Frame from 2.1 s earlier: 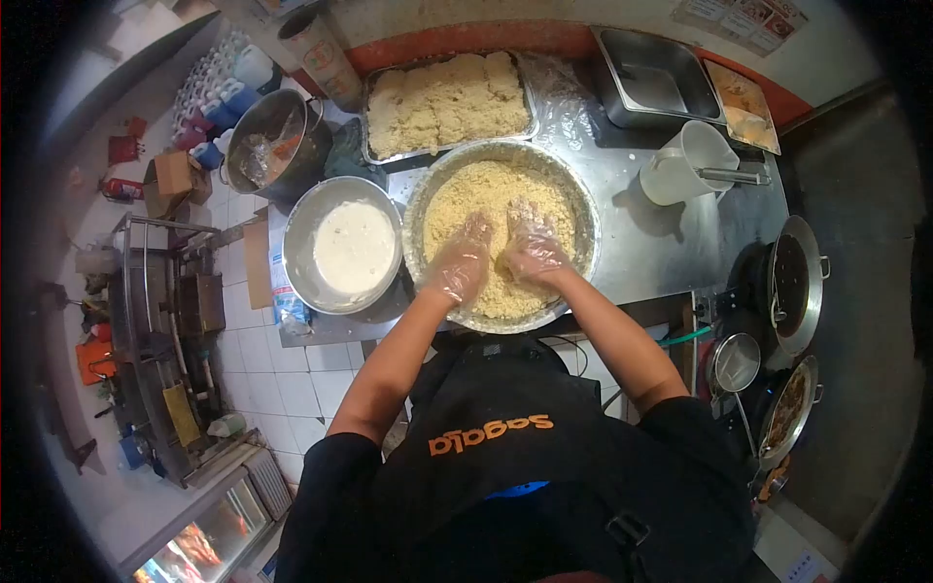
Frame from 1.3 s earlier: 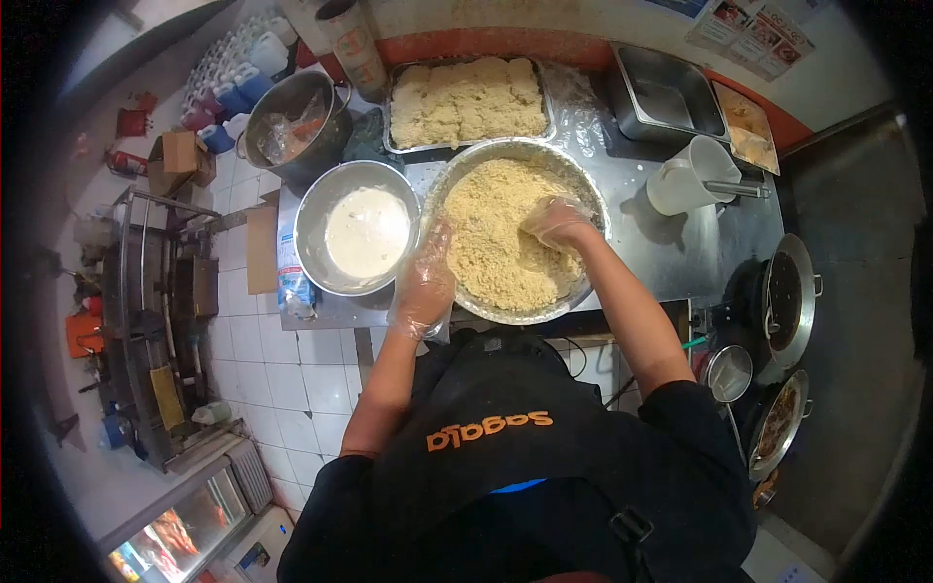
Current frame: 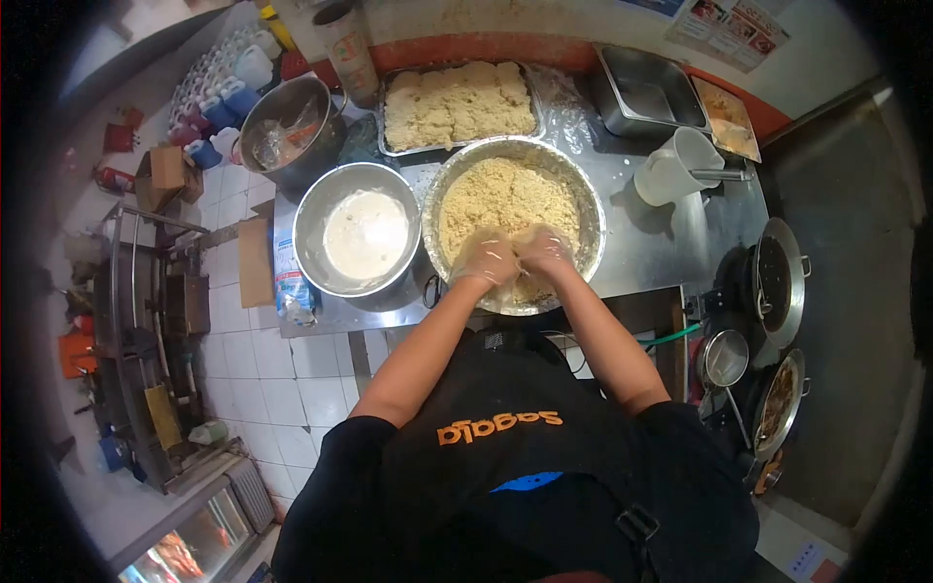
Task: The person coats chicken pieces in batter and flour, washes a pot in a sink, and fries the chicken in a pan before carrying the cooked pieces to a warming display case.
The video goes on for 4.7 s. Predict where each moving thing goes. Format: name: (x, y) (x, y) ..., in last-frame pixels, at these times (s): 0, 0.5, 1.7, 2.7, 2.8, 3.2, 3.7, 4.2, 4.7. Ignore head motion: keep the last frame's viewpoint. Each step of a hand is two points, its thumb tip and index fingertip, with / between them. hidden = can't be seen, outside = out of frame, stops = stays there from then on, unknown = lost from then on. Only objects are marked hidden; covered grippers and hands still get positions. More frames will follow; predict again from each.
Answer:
breaded chicken piece: hidden hidden (532, 188) (539, 185) (533, 181) (525, 139) (509, 85) (512, 110) (514, 111)
left hand: (510, 258)/(501, 248) (504, 231)/(501, 217) (487, 230)/(485, 202) (463, 248)/(463, 235) (467, 244)/(471, 223) (462, 249)/(459, 249) (436, 261)/(438, 233) (397, 261)/(397, 234) (352, 238)/(352, 211)
right hand: (510, 254)/(525, 248) (548, 215)/(552, 215) (536, 193)/(540, 186) (546, 189)/(548, 166) (550, 173)/(552, 154) (543, 125)/(536, 103) (524, 74)/(519, 60) (517, 92)/(510, 80) (511, 102)/(502, 75)

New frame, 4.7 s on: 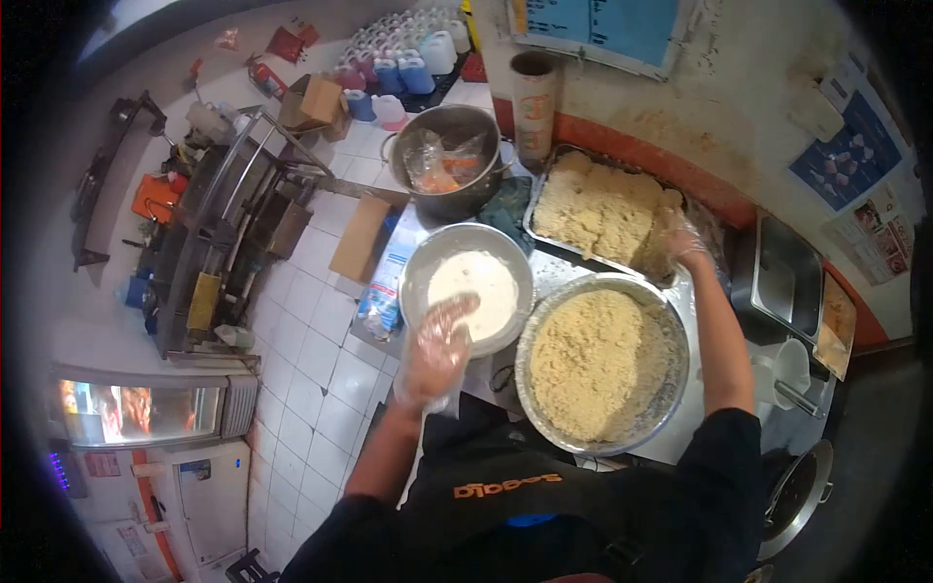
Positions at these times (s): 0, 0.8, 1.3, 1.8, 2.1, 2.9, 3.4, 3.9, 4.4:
chicken fillet strip: hidden hidden hidden hidden hidden hidden (421, 131) (440, 252) (435, 291)
clear plastic bag with orange print: (443, 163) (458, 193) (455, 186) (452, 179) (455, 178) (446, 177) (438, 165) stops
left hand: (458, 326)/(471, 304) (454, 165)/(456, 162) (462, 172)/(461, 173) (448, 166)/(451, 165) (440, 167)/(448, 161) (433, 162)/(439, 157) (424, 126)/(417, 132) (432, 231)/(437, 243) (427, 271)/(436, 273)
right hand: (660, 240)/(666, 207) (582, 366)/(610, 354) (563, 385)/(593, 378) (554, 401)/(587, 393) (554, 405)/(580, 394) (557, 418)/(585, 410) (540, 383)/(569, 371) (448, 274)/(461, 261) (449, 299)/(450, 298)

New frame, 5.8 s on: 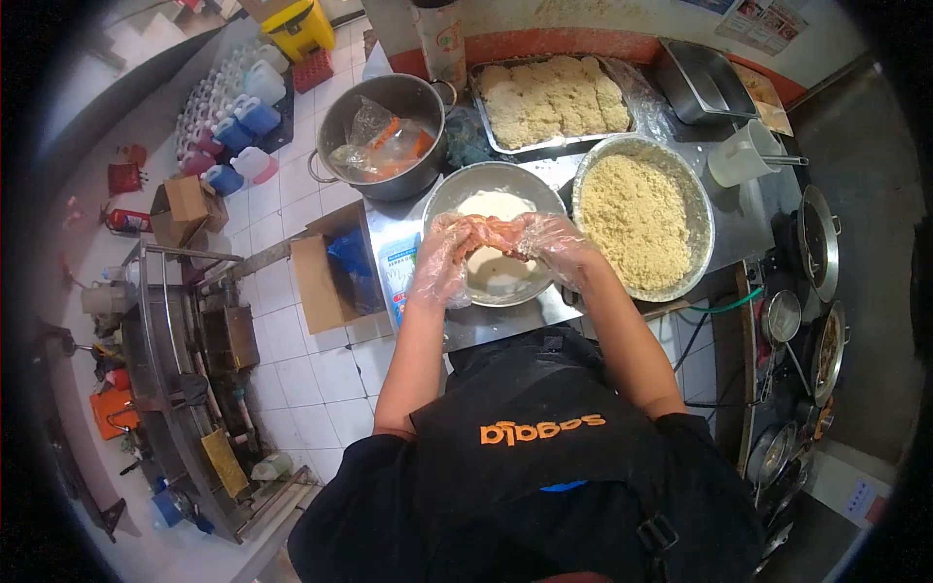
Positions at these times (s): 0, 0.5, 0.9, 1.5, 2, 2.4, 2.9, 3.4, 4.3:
chicken fillet strip: (494, 233) (492, 214) (488, 227) (489, 246) (510, 241) (501, 233) (497, 204) (503, 229) (502, 225)
left hand: (466, 228)/(468, 217) (419, 238)/(414, 232) (396, 263)/(391, 259) (380, 261)/(375, 256) (386, 259)/(380, 255) (384, 261)/(380, 258) (385, 261)/(383, 260) (387, 266)/(383, 264) (404, 254)/(399, 251)
right hand: (509, 240)/(509, 235) (488, 210)/(496, 210) (482, 243)/(494, 239) (504, 239)/(502, 228) (518, 227)/(517, 221) (515, 223)/(516, 219) (520, 195)/(517, 190) (509, 218)/(511, 216) (509, 215)/(510, 214)

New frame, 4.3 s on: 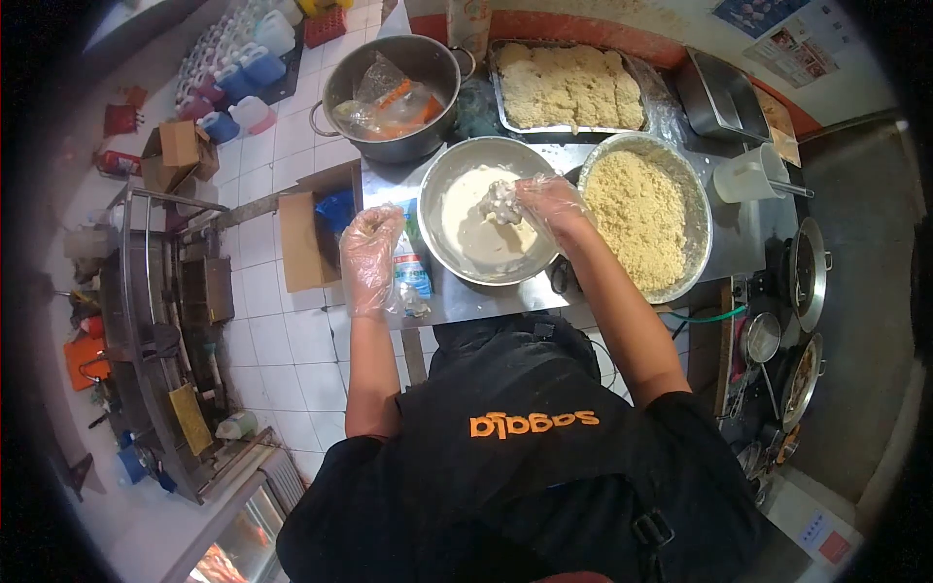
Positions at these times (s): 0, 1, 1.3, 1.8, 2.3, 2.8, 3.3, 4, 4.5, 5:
chicken fillet strip: (503, 203) (646, 225) (646, 225) (646, 225) (646, 225) (646, 225) hidden hidden hidden hidden
left hand: (400, 219)/(395, 215) (640, 228)/(630, 212) (642, 186)/(629, 183) (621, 188)/(612, 186) (628, 205)/(616, 202) (622, 191)/(612, 192) (616, 202)/(608, 201) (641, 250)/(652, 223) (648, 253)/(651, 225) (656, 243)/(656, 215)
right hand: (513, 193)/(514, 193) (692, 215)/(692, 211) (660, 194)/(661, 190) (654, 175)/(651, 182) (668, 185)/(659, 185) (645, 174)/(645, 183) (646, 193)/(644, 190) (676, 256)/(675, 226) (657, 265)/(649, 242) (660, 257)/(655, 227)

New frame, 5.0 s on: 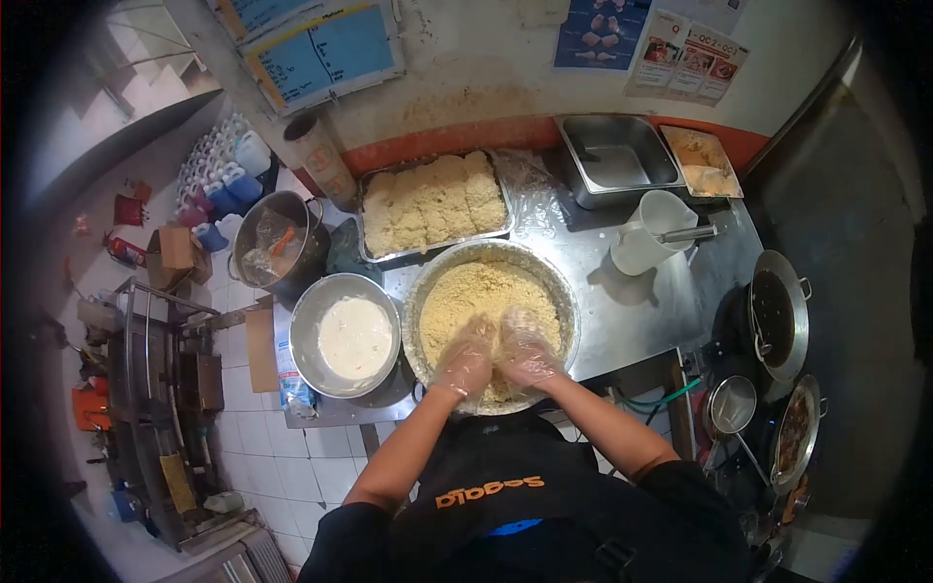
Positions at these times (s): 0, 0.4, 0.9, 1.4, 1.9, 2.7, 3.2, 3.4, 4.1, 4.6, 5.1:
chicken fillet strip: hidden (492, 322) (477, 325) (473, 325) (479, 287) (481, 318) hidden hidden hidden hidden hidden
left hand: (485, 351)/(487, 321) (438, 364)/(440, 325) (413, 379)/(407, 341) unknown
right hand: (499, 364)/(501, 332) (484, 327)/(481, 307) (485, 330)/(475, 320) (486, 334)/(473, 327) (482, 305)/(471, 273) (500, 353)/(513, 351) (510, 319)/(516, 305) (517, 318)/(521, 301) (492, 355)/(490, 318) (470, 350)/(475, 319) (495, 336)/(504, 302)

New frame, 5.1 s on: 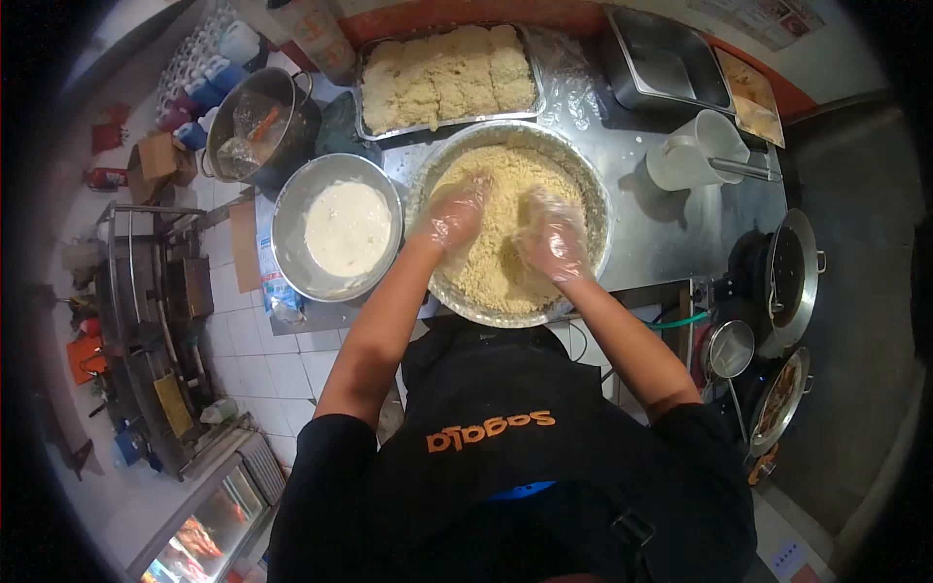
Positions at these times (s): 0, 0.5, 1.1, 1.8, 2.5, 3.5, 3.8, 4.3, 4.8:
chicken fillet strip: hidden (524, 244) (521, 198) (482, 82) (368, 56) (379, 63) stops
clear plastic bag with orange print: (254, 134) (254, 134) (254, 134) (254, 134) (254, 134) (284, 140) (285, 151) (272, 146) (264, 135)
left hand: (468, 211)/(483, 188) (432, 243)/(435, 196) (413, 262)/(418, 213) (379, 303)/(383, 257) (270, 318)/(267, 274) (263, 133)/(270, 127) (274, 148)/(277, 138) (264, 155)/(267, 144) (256, 132)/(258, 128)
right hand: (516, 235)/(530, 196) (519, 240)/(531, 217) (521, 187)/(546, 171) (476, 62)/(510, 43) (370, 31)/(385, 16) (343, 71)/(369, 45) (364, 136)/(396, 115) (415, 193)/(441, 168) (337, 200)/(343, 163)

